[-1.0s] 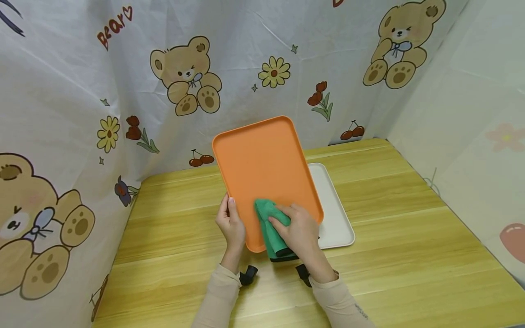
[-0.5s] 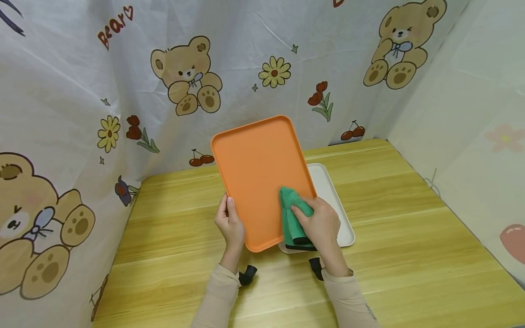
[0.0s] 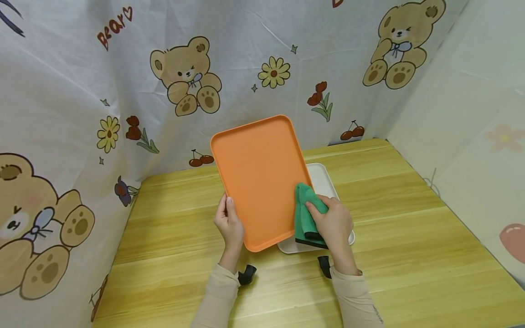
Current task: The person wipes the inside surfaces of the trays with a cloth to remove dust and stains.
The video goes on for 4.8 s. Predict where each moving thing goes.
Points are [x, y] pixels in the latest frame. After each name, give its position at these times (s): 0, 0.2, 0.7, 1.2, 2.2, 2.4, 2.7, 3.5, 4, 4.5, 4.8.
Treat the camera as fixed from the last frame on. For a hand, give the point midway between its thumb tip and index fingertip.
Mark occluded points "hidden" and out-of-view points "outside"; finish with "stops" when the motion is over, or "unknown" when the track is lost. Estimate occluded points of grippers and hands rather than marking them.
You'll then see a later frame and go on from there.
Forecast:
orange tray: [264, 181] [265, 182] [265, 183] [265, 183] [266, 182] [266, 182] [266, 182] [264, 182] [263, 184] [257, 190] [243, 196]
green cloth: [310, 215] [310, 215] [309, 218] [296, 226] [263, 257] [264, 258] [268, 258] [296, 241] [317, 230] [334, 215] [358, 209]
left hand: [232, 194] [232, 194] [232, 194] [232, 194] [232, 195] [231, 194] [231, 195] [230, 194] [229, 194] [219, 193] [204, 198]
right hand: [314, 201] [315, 201] [314, 203] [298, 212] [260, 240] [260, 241] [264, 240] [298, 225] [321, 214] [340, 200] [365, 192]

